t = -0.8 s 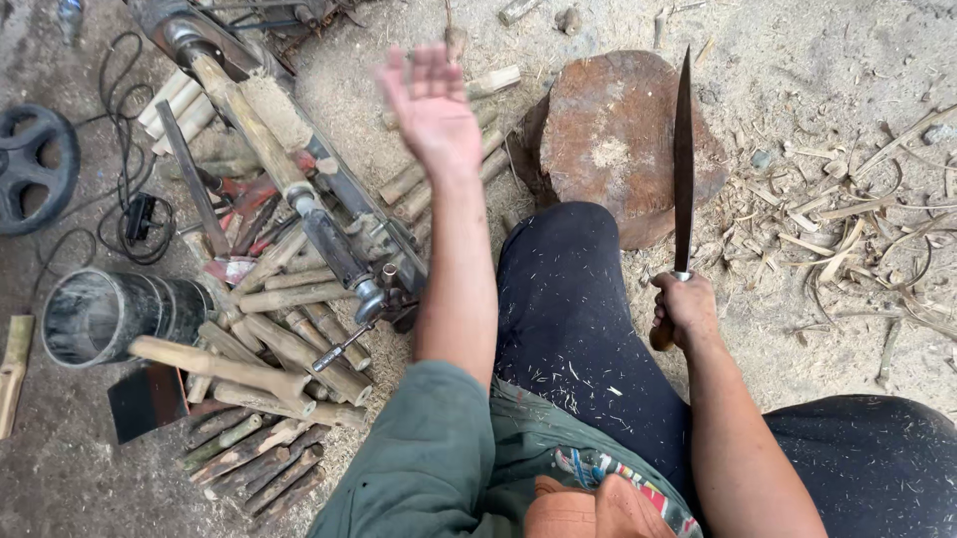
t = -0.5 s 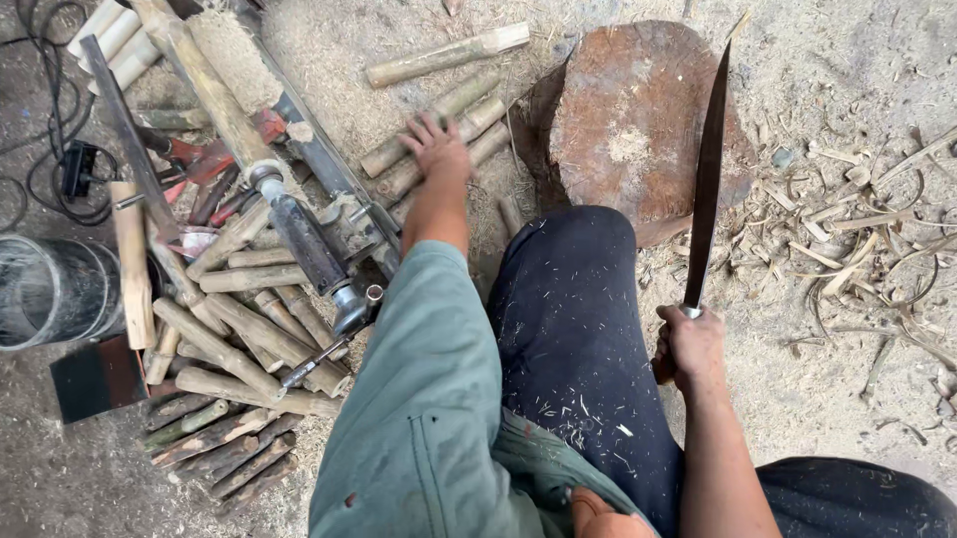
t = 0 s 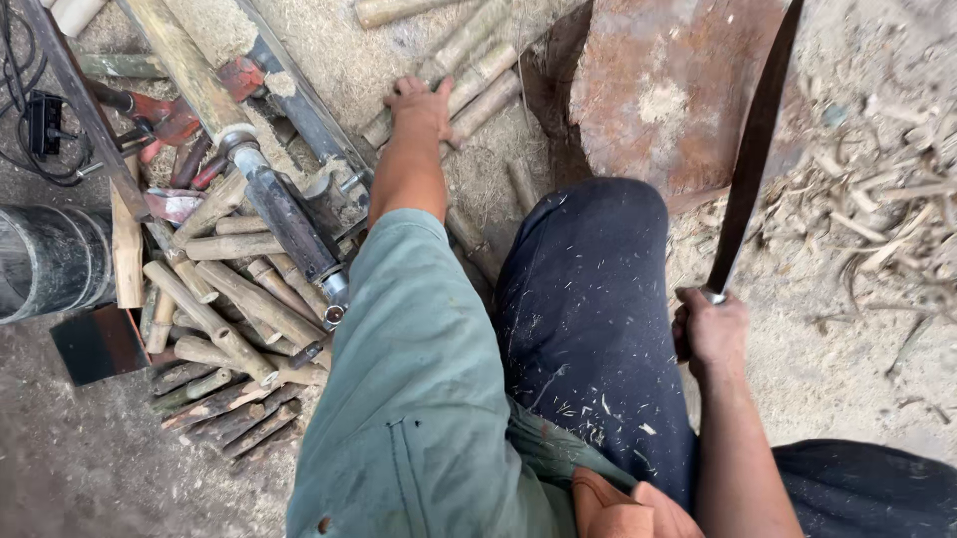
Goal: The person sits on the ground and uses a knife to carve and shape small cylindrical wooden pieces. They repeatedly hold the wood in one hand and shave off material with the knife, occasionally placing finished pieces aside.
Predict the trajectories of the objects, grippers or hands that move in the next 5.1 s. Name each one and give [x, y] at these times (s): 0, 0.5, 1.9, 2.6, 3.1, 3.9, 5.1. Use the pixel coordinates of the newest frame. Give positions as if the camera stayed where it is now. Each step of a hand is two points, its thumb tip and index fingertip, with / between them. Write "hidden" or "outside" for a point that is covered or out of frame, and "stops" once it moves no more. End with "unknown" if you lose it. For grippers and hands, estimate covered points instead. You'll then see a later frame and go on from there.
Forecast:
long machete with wooden handle: [743, 187] [742, 186] [740, 178] [722, 166] [725, 162] [733, 158] [746, 151]
bunch of bamboo sticks: [471, 90] [447, 111] [476, 91] hidden hidden hidden hidden
greenish bamboo stick: [441, 63] [385, 121] hidden [383, 168] [331, 110] [526, 33] [526, 33]
left hand: [455, 142]/[449, 74] [461, 138]/[435, 90] [500, 68]/[433, 54] [155, 242]/[288, 75] [321, 181]/[277, 88] [522, 209]/[466, 116] [337, 34]/[311, 32]
right hand: [682, 291]/[687, 292] [697, 278]/[706, 283] [720, 274]/[722, 282] [702, 264]/[706, 283] [698, 263]/[702, 276] stops

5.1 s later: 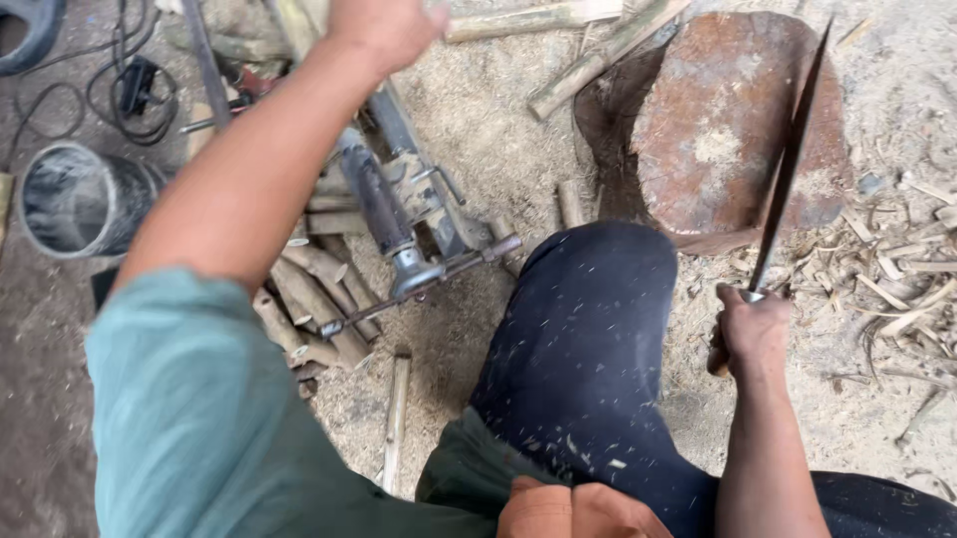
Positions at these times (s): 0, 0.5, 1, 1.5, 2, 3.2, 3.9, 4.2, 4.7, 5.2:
long machete with wooden handle: [782, 194] [754, 169] [764, 135] [755, 168] [770, 173] outside outside [726, 15] [723, 99] [781, 354]
greenish bamboo stick: [606, 54] [614, 45] [570, 55] outside [140, 227] hidden hidden hidden hidden hidden
bamboo stick with pale shaved end: [526, 21] [526, 21] [542, 29] outside [119, 252] hidden hidden hidden hidden hidden
left hand: [433, 27]/[409, 22] [548, 97]/[552, 58] [517, 96]/[515, 63] [411, 38]/outside [201, 235]/[157, 234] [393, 67]/[389, 64] [379, 51]/[373, 55] [360, 47]/[355, 46] [364, 64]/[354, 69] [392, 85]/[390, 76]
right hand: [723, 289]/[728, 303] [707, 271]/[708, 282] [714, 248]/[715, 258] [711, 262]/[712, 286] [722, 270]/[723, 290] [626, 26]/[620, 37] [752, 6]/[760, 20] [711, 81]/[721, 83] [698, 162]/[713, 172] [696, 388]/[723, 402]

